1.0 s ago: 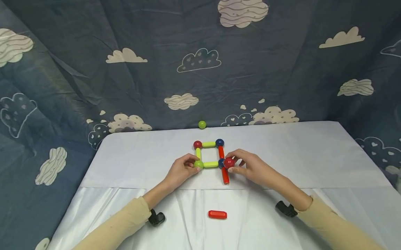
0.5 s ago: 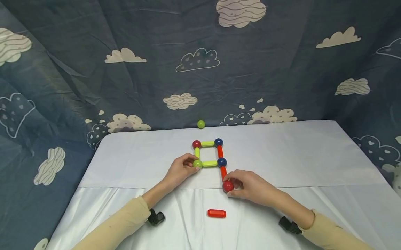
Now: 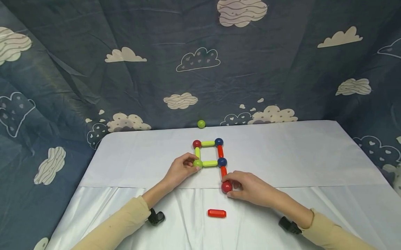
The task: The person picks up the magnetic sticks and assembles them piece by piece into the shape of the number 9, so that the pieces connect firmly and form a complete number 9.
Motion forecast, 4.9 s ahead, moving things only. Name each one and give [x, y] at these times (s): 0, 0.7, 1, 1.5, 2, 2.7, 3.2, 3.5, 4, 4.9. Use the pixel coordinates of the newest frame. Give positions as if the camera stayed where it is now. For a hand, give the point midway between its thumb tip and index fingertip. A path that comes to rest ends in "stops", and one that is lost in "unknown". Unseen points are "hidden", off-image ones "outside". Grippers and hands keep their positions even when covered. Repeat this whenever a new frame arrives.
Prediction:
red magnetic stick: [217, 213] [217, 213] [217, 213] [217, 213] [217, 213] [217, 213] [217, 213] [217, 213] [213, 203] [212, 188]
left hand: [205, 163] [205, 163] [205, 163] [205, 163] [205, 162] [205, 163] [208, 171] [222, 207] [217, 202] [215, 188]
right hand: [230, 189] [229, 188] [233, 177] [230, 176] [230, 174] [230, 186] [229, 187] stops

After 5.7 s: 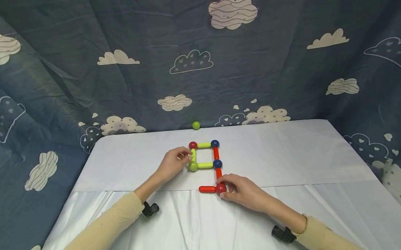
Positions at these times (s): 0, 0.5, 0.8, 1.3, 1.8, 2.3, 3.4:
green magnetic ball: [196, 125] [196, 125] [196, 125] [196, 125] [195, 129] [191, 128] [194, 189]
left hand: [197, 156] [195, 135] [198, 128] [204, 125] [202, 128] [199, 129] [203, 187]

